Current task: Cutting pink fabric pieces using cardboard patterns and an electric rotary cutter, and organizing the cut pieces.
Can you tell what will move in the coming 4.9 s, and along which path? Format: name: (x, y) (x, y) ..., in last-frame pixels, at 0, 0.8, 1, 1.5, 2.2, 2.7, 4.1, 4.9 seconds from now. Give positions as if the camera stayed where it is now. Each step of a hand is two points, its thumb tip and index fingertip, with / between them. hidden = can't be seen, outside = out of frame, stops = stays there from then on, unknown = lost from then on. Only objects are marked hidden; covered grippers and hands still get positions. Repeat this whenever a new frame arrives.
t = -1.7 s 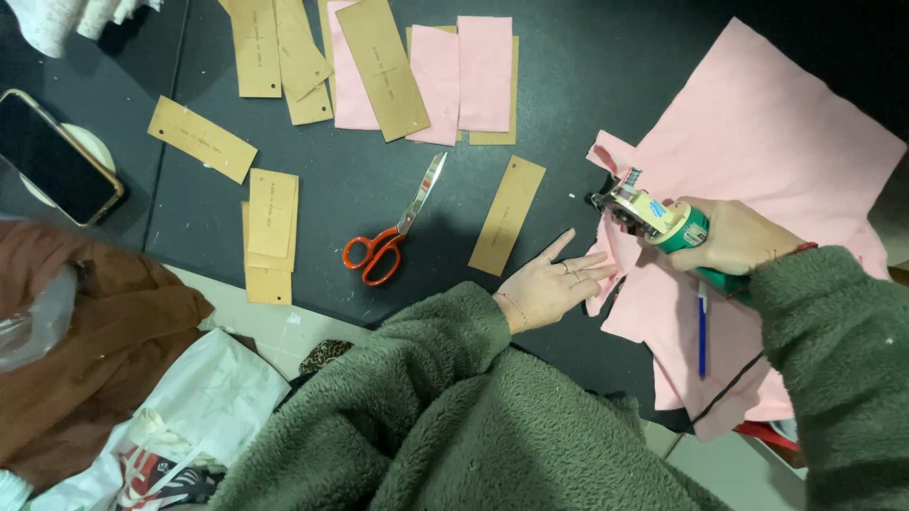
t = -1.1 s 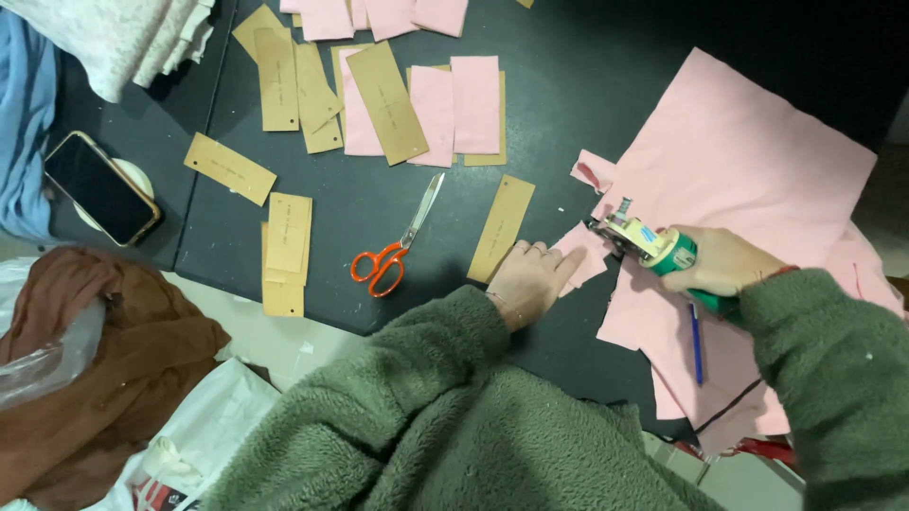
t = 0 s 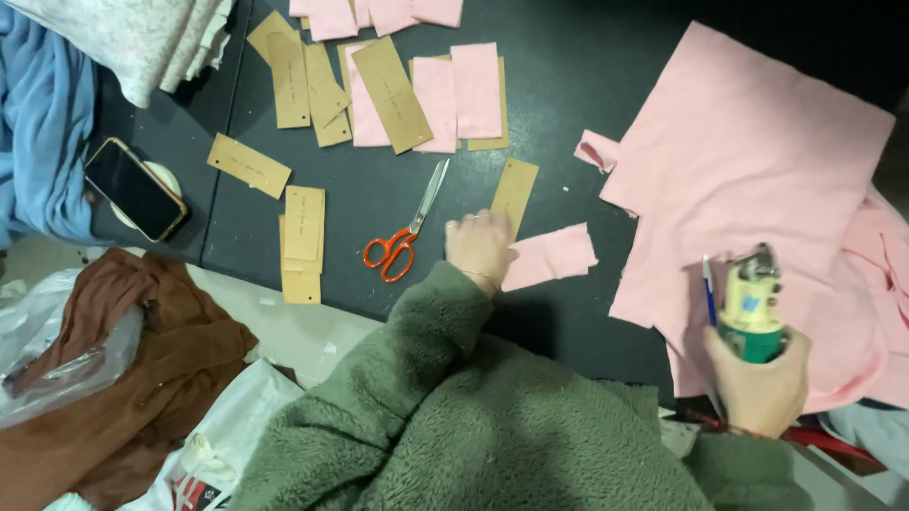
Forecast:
green electric rotary cutter: (753, 324) (779, 332) (779, 332) (779, 332) (779, 332) (749, 342) (609, 355) (605, 345)
pink fabric rectangle: (548, 257) (589, 293) (577, 265) (581, 260) (577, 259) (555, 267) stops
left hand: (516, 254)/(507, 231) (596, 277)/(597, 252) (579, 244)/(586, 231) (555, 234)/(563, 223) (571, 280)/(577, 240) (560, 346)/(585, 307) (542, 319)/(562, 307) (542, 323)/(562, 315)
right hand: (699, 340)/(756, 337) (591, 311)/(599, 287) (601, 290)/(625, 261) (586, 306)/(588, 298) (708, 322)/(722, 311) (736, 359)/(756, 345) (602, 384)/(624, 350) (600, 367)/(620, 338)

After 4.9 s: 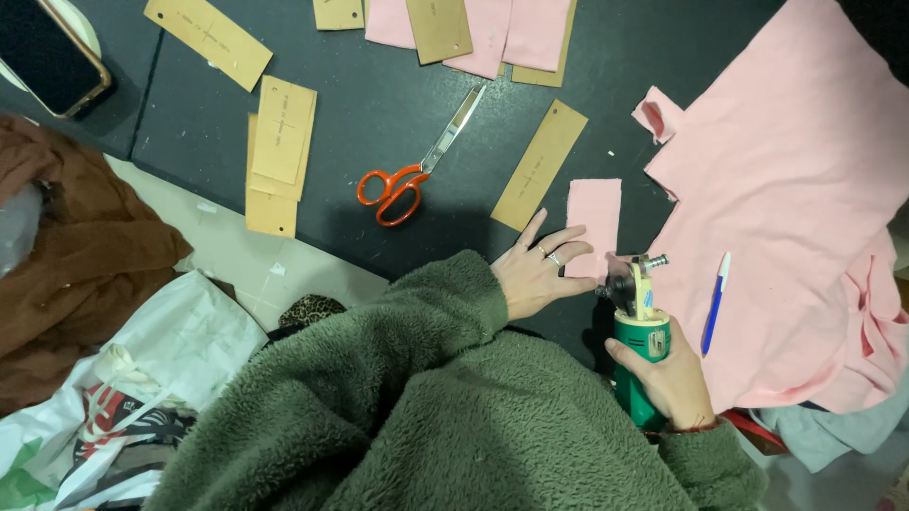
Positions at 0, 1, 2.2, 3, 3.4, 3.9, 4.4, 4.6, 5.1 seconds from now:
green electric rotary cutter: (641, 335) (644, 308) (646, 275) (645, 257) (645, 252) (646, 246) (646, 240) (649, 236) (653, 227)
left hand: (564, 287)/(589, 283) (567, 284)/(587, 281) (571, 290)/(582, 280) (562, 290)/(576, 269) stops
right hand: (612, 345)/(638, 317) (614, 317)/(640, 291) (616, 288)/(641, 258) (618, 270)/(640, 246) (616, 264)/(638, 238) (617, 258)/(639, 232) (618, 251)/(643, 229) (620, 250)/(644, 231) (623, 238)/(646, 212)

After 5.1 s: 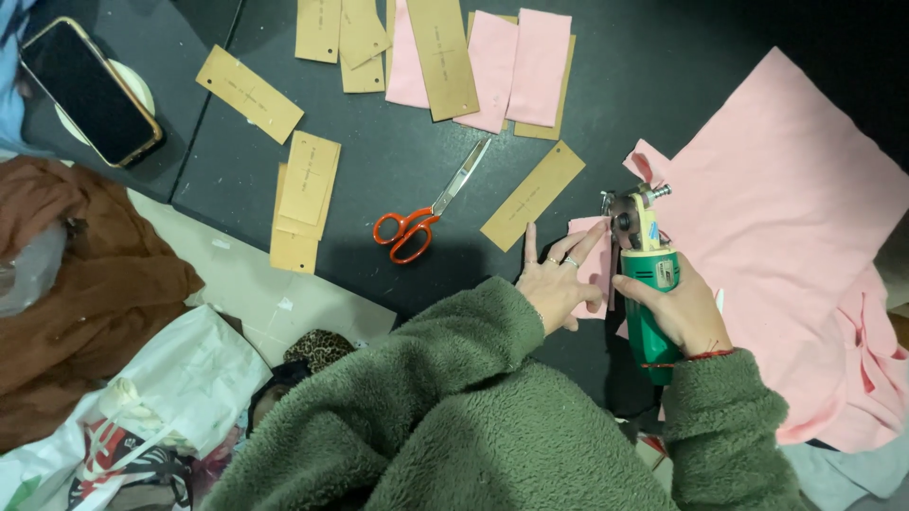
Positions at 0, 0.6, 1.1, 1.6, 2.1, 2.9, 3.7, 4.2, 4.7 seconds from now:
green electric rotary cutter: (648, 274) (721, 346) (726, 386) (709, 380) (707, 389) (669, 389) (599, 346) (630, 346) (630, 346)
blue and white pen: (720, 301) (720, 301) (720, 301) (720, 301) (720, 301) (720, 301) (720, 301) (709, 322) (711, 240)
brown cardboard pattern: (533, 196) (533, 196) (533, 196) (533, 196) (533, 196) (533, 196) (533, 196) (605, 194) (706, 210)
pink fabric rectangle: (589, 267) (593, 271) (579, 135) (480, 43) (483, 42) (439, 21) stops
thin pink fabric strip: (614, 277) (614, 277) (614, 277) (614, 277) (614, 277) (617, 259) hidden hidden hidden
left hand: (565, 330)/(582, 311) (594, 239)/(604, 211) (571, 156)/(564, 128) (458, 2)/outside (460, 30)/outside (615, 288)/(616, 283) (511, 210)/(512, 197) (640, 206)/(641, 181) (743, 208)/(748, 182)
right hand: (620, 282)/(641, 259) (684, 349)/(728, 327) (694, 386)/(727, 370) (676, 386)/(709, 366) (678, 388)/(713, 365) (643, 401)/(697, 397) (592, 388)/(640, 349) (729, 346)/(735, 343) (731, 242)/(734, 244)

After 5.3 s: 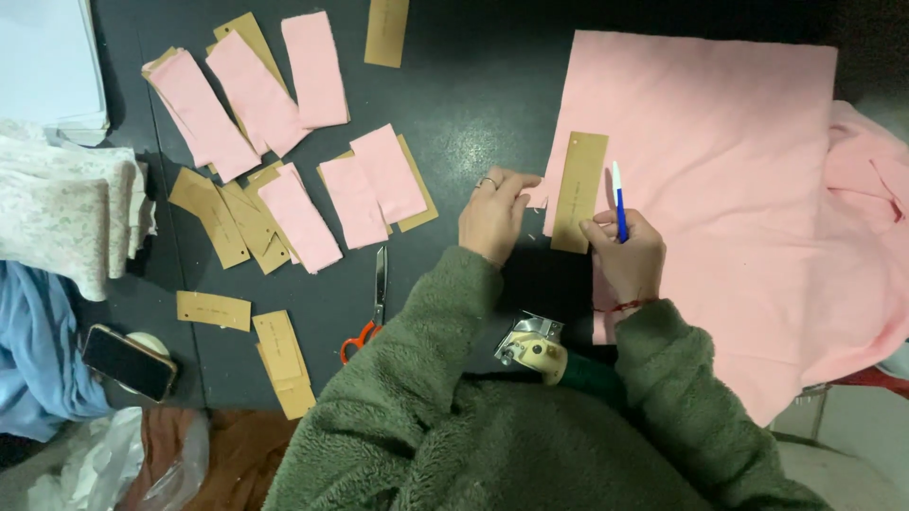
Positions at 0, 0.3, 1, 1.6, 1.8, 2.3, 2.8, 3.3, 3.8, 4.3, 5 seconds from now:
left hand: (527, 198)/(535, 182) (559, 234)/(567, 202) (562, 253)/(569, 209) (560, 253)/(564, 202) (548, 243)/(552, 208) (514, 210)/(529, 200) (562, 233)/(569, 215) (557, 237)/(568, 211) (559, 236)/(571, 202) (558, 240)/(569, 206) (553, 240)/(565, 204)
right hand: (587, 224)/(596, 224) (598, 219)/(597, 222) (606, 227)/(601, 231) (583, 217)/(593, 209) (588, 218)/(594, 215) (587, 218)/(591, 214) (582, 218)/(589, 217) (584, 219)/(587, 214) (593, 223)/(598, 216) stops

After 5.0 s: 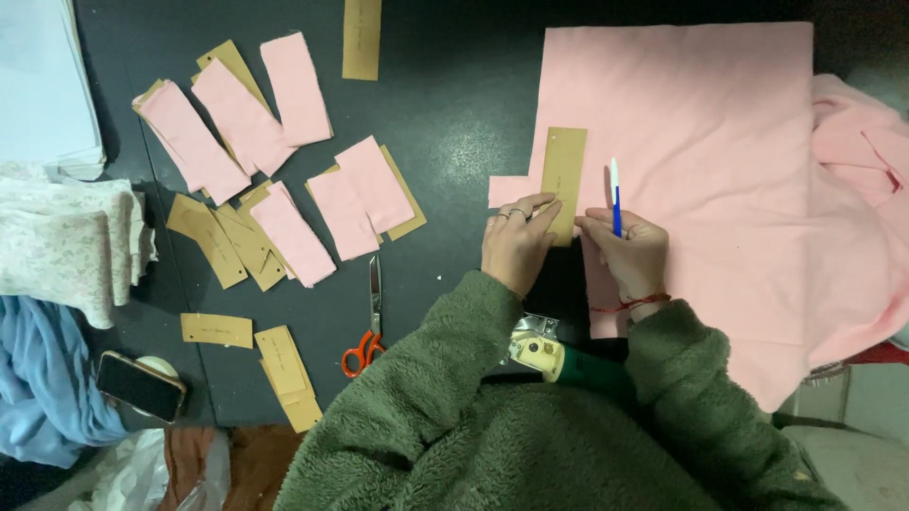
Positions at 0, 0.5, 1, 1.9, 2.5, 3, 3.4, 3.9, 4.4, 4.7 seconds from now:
green electric rotary cutter: (561, 362) (561, 362) (561, 362) (561, 362) (572, 394) (609, 382) (572, 342) (574, 318) (562, 289) (561, 267)
blue and white pen: (615, 199) (647, 140) (625, 123) (584, 286) (631, 306) stops
brown cardboard pattern: (561, 186) (567, 181) (567, 181) (567, 181) (495, 186) (393, 197) stops
left hand: (549, 239)/(558, 203) (564, 190)/(577, 150) (568, 185)/(578, 135) (567, 179)/(577, 136) (458, 225)/(455, 201) (534, 271)/(546, 248) stops
right hand: (585, 221)/(586, 214) (617, 124)/(617, 117) (584, 122)/(584, 114) (576, 260)/(580, 248) (582, 412)/(581, 358) (593, 380)/(609, 336) (563, 329)/(584, 311) (571, 307)/(585, 301) (567, 273)/(579, 264) (569, 247)/(580, 244)

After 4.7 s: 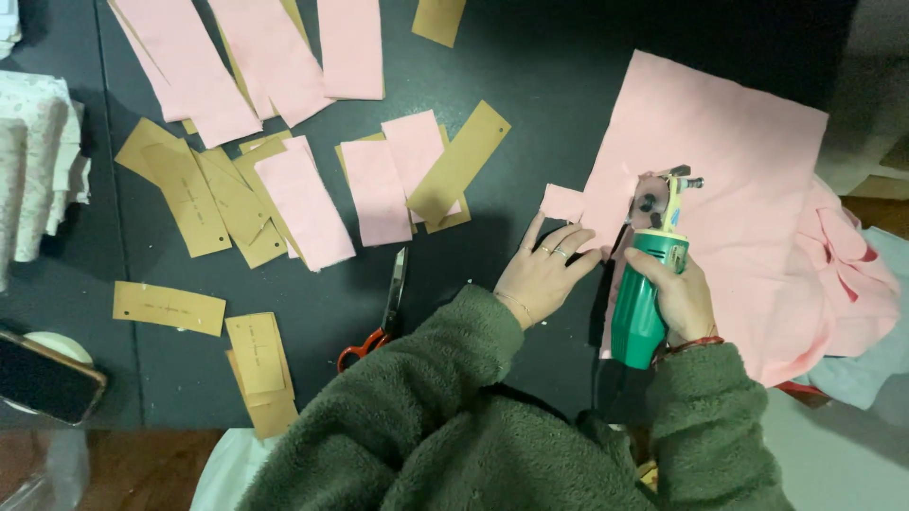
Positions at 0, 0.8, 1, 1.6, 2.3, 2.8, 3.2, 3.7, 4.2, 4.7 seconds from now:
green electric rotary cutter: (652, 267) (672, 225) (720, 241) (728, 192) (656, 164) (686, 356) (656, 413) (677, 405) (622, 419) (585, 418)
pink fabric rectangle with dangling scrap: hidden (608, 203) (613, 202) (610, 200) (606, 211) (555, 291) (534, 299) (525, 312) (486, 323) (484, 317)
left hand: (571, 273)/(596, 252) (584, 243)/(593, 232) (583, 248)/(590, 242) (575, 256)/(591, 240) (570, 261)/(591, 252) (512, 284)/(507, 264) (514, 318)/(499, 307) (536, 322)/(525, 298) (469, 301)/(478, 285) (489, 331)/(478, 286)
right hand: (631, 251)/(633, 252) (655, 217)/(654, 212) (700, 249)/(695, 210) (720, 229)/(709, 183) (655, 209)/(648, 150) (659, 370)/(678, 326) (630, 423)/(663, 385) (644, 411)/(688, 386) (607, 438)/(614, 397) (571, 443)/(589, 401)

